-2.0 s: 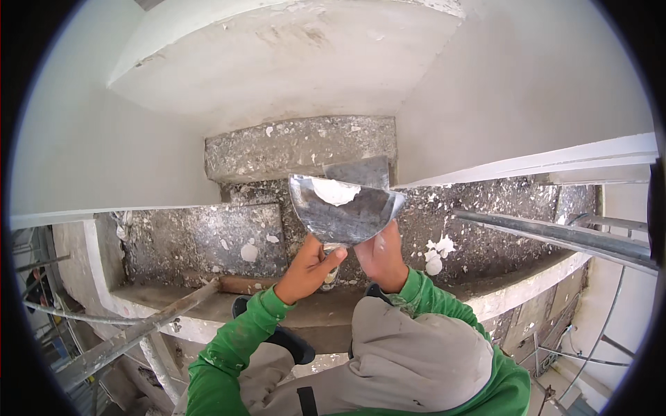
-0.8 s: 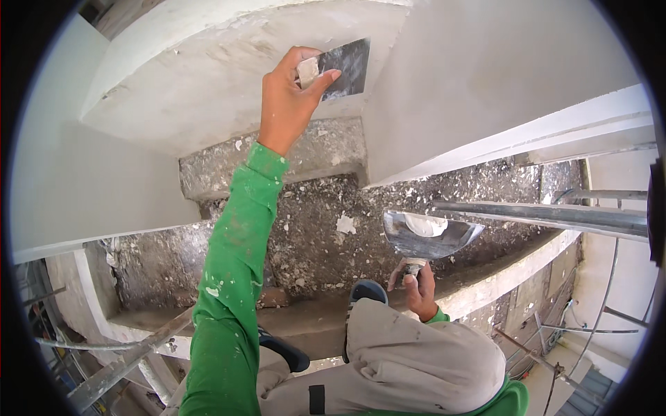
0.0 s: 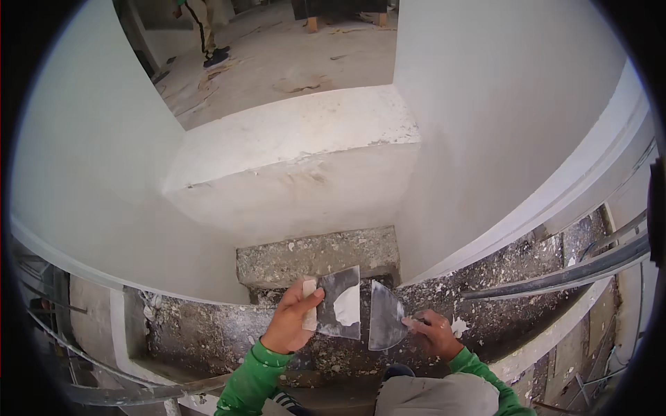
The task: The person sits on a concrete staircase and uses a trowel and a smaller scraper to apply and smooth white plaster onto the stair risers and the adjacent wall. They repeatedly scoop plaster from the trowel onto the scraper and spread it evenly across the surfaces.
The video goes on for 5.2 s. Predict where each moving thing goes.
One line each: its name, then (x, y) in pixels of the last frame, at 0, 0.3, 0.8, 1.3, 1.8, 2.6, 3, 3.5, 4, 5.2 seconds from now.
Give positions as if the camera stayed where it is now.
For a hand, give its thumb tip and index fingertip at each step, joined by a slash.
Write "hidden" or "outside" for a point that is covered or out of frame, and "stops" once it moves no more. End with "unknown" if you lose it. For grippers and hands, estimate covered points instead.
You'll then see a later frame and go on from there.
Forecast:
wide curved metal trowel: (388, 319) (320, 285) (314, 228) (354, 185) (387, 169) (345, 223) (353, 232) (357, 217) (336, 231) (335, 234)
small rectangular metal scraper: (334, 303) (223, 261) (163, 376) (150, 369) (144, 362) (141, 379) (135, 368) (134, 374) (127, 377) (110, 377)
left hand: (318, 292)/(322, 279) (206, 246)/(209, 220) (135, 361)/(138, 333) (139, 384)/(135, 354) (132, 376)/(135, 350) (144, 399)/(126, 367) (125, 384)/(128, 351) (148, 395)/(122, 361) (155, 412)/(122, 371) (109, 403)/(113, 375)
right hand: (414, 333)/(406, 320) (344, 316)/(339, 286) (288, 255)/(306, 241) (325, 206)/(351, 194) (357, 181)/(381, 173) (319, 242)/(339, 234) (327, 256)/(340, 247) (338, 237)/(349, 229) (327, 249)/(336, 241) (326, 251)/(337, 243)

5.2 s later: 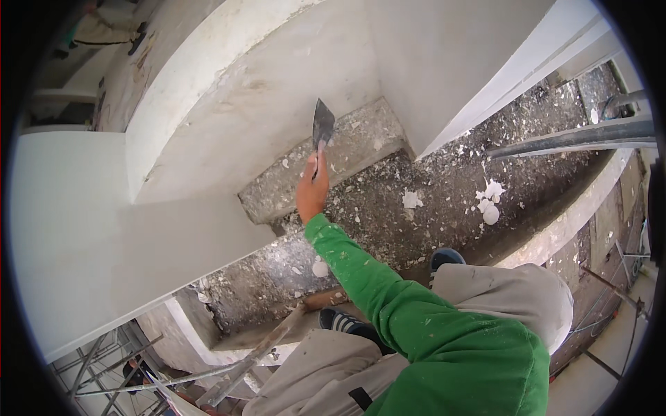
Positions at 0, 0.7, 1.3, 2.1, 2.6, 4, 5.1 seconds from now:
wide curved metal trowel: (323, 127) (330, 63) (213, 175) (178, 240) (193, 273) (534, 233) (558, 266)
small rectangular metal scraper: (177, 400) (203, 399) (204, 408) outside (280, 337) (370, 154) (365, 115)
left hand: outside/(179, 396) (200, 415)/(181, 389) (204, 412)/(173, 394) outside/(168, 407) (249, 338)/(245, 322) (362, 152)/(359, 145) (342, 119)/(337, 104)
right hand: (319, 149)/(330, 135) (303, 105)/(320, 85) (253, 218)/(233, 199) (232, 268)/(213, 265) (281, 303)/(252, 249) (522, 267)/(522, 259) (539, 299)/(532, 288)

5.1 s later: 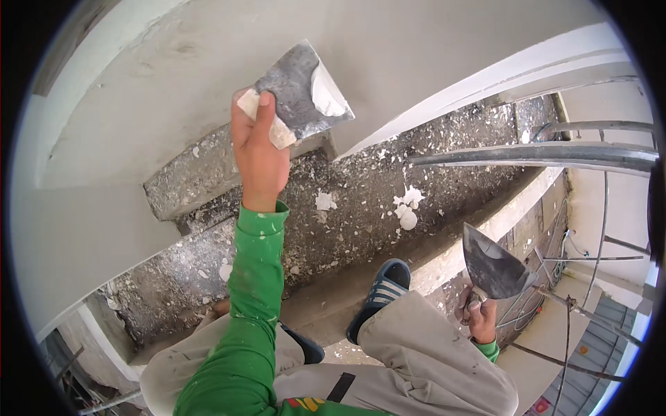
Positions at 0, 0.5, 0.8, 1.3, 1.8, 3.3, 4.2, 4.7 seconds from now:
wide curved metal trowel: (492, 269) (489, 269) (498, 284) (488, 248) (446, 259) (415, 246) (434, 259) (431, 265)
small rectangular metal scraper: (296, 98) (432, 274) (425, 238) (275, 122) (305, 114) (363, 13) (300, 113) (311, 94)
left hand: (269, 99)/(266, 82) (435, 286)/(450, 268) (413, 206)/(418, 191) (263, 112)/(265, 93) (301, 105)/(289, 94) outside (297, 105)/(300, 101) (309, 85)/(314, 81)
right hand: (476, 301)/(464, 291) (487, 318)/(481, 293) (484, 288)/(502, 278) (476, 270)/(484, 253) (448, 283)/(451, 262) (423, 271)/(422, 247) (434, 281)/(437, 261) (432, 287)/(437, 268)

